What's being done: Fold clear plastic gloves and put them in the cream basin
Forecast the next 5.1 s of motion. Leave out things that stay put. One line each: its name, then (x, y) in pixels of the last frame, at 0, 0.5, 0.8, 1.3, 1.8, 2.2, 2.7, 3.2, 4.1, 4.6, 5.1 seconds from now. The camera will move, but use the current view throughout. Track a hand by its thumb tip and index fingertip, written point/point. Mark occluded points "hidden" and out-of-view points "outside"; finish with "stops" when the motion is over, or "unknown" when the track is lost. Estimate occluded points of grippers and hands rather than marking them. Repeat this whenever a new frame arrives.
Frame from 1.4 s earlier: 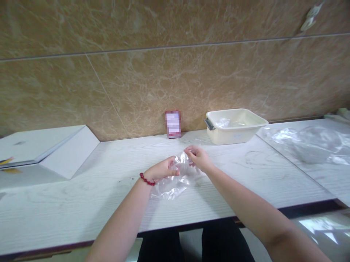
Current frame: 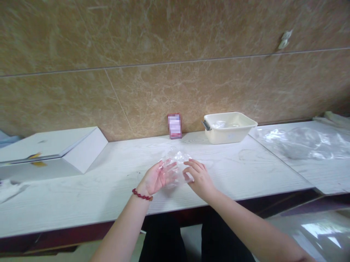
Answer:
clear plastic glove: (176, 167) (189, 176) (183, 172) (179, 156) (184, 156) (177, 138) (176, 156) (178, 170) (179, 171) (177, 168) (178, 164)
left hand: (164, 162)/(171, 160) (177, 175)/(173, 155) (175, 156)/(174, 156) (169, 148)/(170, 150) (171, 156)/(172, 151) (167, 124)/(165, 123) (167, 162)/(168, 161) (168, 182)/(170, 183) (203, 209)/(195, 186) stops
right hand: (186, 176)/(182, 173) (191, 162)/(188, 163) (194, 156)/(193, 154) (189, 141)/(190, 142) (192, 138)/(192, 138) (188, 120)/(187, 121) (194, 160)/(187, 156) (194, 182)/(188, 179) (178, 179)/(169, 175) (180, 167)/(173, 158) (180, 155)/(175, 147)

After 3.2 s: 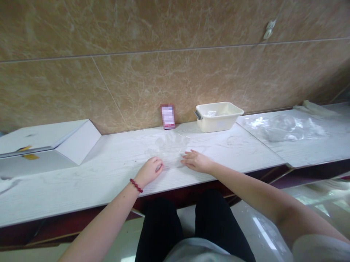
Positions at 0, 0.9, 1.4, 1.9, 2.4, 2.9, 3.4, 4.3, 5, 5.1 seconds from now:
left hand: (163, 166)/(165, 167) (194, 186)/(187, 168) (194, 188)/(187, 168) (193, 186)/(187, 167) (194, 187)/(189, 168) (195, 187)/(189, 170) (182, 178)/(179, 164) (171, 156)/(171, 147) (167, 163)/(166, 152) (166, 168)/(164, 155)
right hand: (187, 165)/(181, 163) (172, 163)/(164, 161) (174, 154)/(167, 147) (174, 144)/(169, 137) (174, 141)/(172, 135) (178, 146)/(176, 138) (179, 143)/(179, 135) (178, 167)/(177, 155) stops

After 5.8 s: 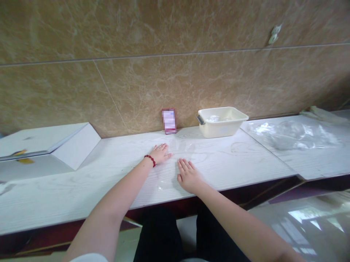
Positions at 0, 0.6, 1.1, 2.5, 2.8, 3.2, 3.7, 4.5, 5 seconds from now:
left hand: (172, 155)/(169, 146) (166, 176)/(162, 159) (152, 166)/(148, 157) (156, 154)/(154, 150) (160, 160)/(156, 152) (162, 166)/(160, 158) (158, 166)/(160, 161) (160, 169)/(162, 161) (160, 170)/(161, 161)
right hand: (179, 174)/(178, 162) (179, 175)/(178, 162) (178, 175)/(178, 162) (161, 158)/(156, 148) (161, 156)/(157, 153) (166, 158)/(164, 160) (173, 160)/(169, 163) (170, 159)/(166, 160) (175, 166)/(169, 161)

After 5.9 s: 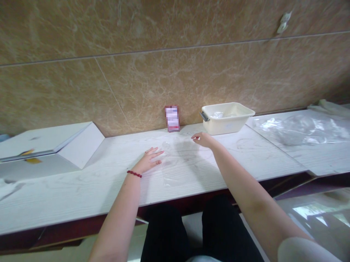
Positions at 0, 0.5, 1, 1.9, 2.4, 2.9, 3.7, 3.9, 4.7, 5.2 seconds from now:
clear plastic glove: (177, 161) (177, 161) (181, 159) (183, 156) (183, 157) (183, 157) (182, 159) (182, 159) (183, 160) (181, 162)
left hand: (162, 162)/(163, 153) (162, 159)/(163, 154) (177, 150)/(178, 148) (194, 138)/(195, 139) (192, 143)/(189, 137) (186, 147)/(188, 144) (181, 147)/(183, 145) (179, 148)/(181, 145) (189, 158)/(187, 150) (180, 158)/(181, 150)
right hand: (194, 141)/(192, 140) (199, 142)/(199, 141) (200, 140)/(198, 141) (195, 139)/(195, 137) (197, 137)/(194, 136) (197, 148)/(194, 146) (195, 155)/(190, 149) stops

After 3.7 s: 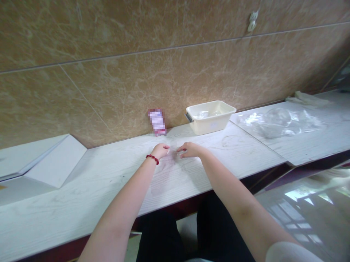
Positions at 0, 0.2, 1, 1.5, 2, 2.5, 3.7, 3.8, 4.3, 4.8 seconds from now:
clear plastic glove: (168, 163) (169, 163) (169, 164) (167, 167) (166, 168) (167, 172) (165, 183) (165, 182) (166, 172) (164, 168)
left hand: (168, 151)/(170, 149) (166, 152)/(168, 148) (175, 162)/(174, 154) (166, 163)/(167, 155) (152, 198)/(157, 187) (155, 192)/(159, 189) (152, 203)/(158, 200) (152, 198)/(157, 195) (153, 168)/(155, 167) (152, 165)/(149, 158)
right hand: (181, 158)/(177, 152) (181, 158)/(177, 152) (182, 159)/(177, 152) (182, 157)/(178, 150) (191, 176)/(186, 172) (185, 192)/(180, 181) (187, 196)/(179, 193) (186, 191)/(179, 190) (179, 165)/(180, 166) (178, 161)/(179, 160)

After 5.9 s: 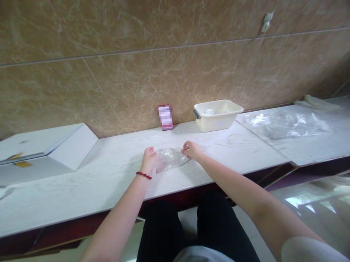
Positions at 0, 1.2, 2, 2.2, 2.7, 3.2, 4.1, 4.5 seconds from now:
clear plastic glove: (171, 159) (176, 159) (178, 157) (178, 157) (169, 155) (165, 160) (170, 157) (170, 158)
left hand: (157, 153)/(155, 147) (181, 165)/(179, 154) (182, 166)/(182, 156) (182, 167)/(182, 156) (177, 164)/(177, 154) (155, 154)/(154, 149) (173, 162)/(171, 152) (168, 172)/(166, 153)
right hand: (182, 152)/(183, 148) (187, 162)/(187, 156) (189, 140)/(188, 140) (189, 144)/(190, 143) (179, 156)/(176, 149) (175, 156)/(173, 150) (175, 158)/(175, 149) (178, 165)/(177, 149)

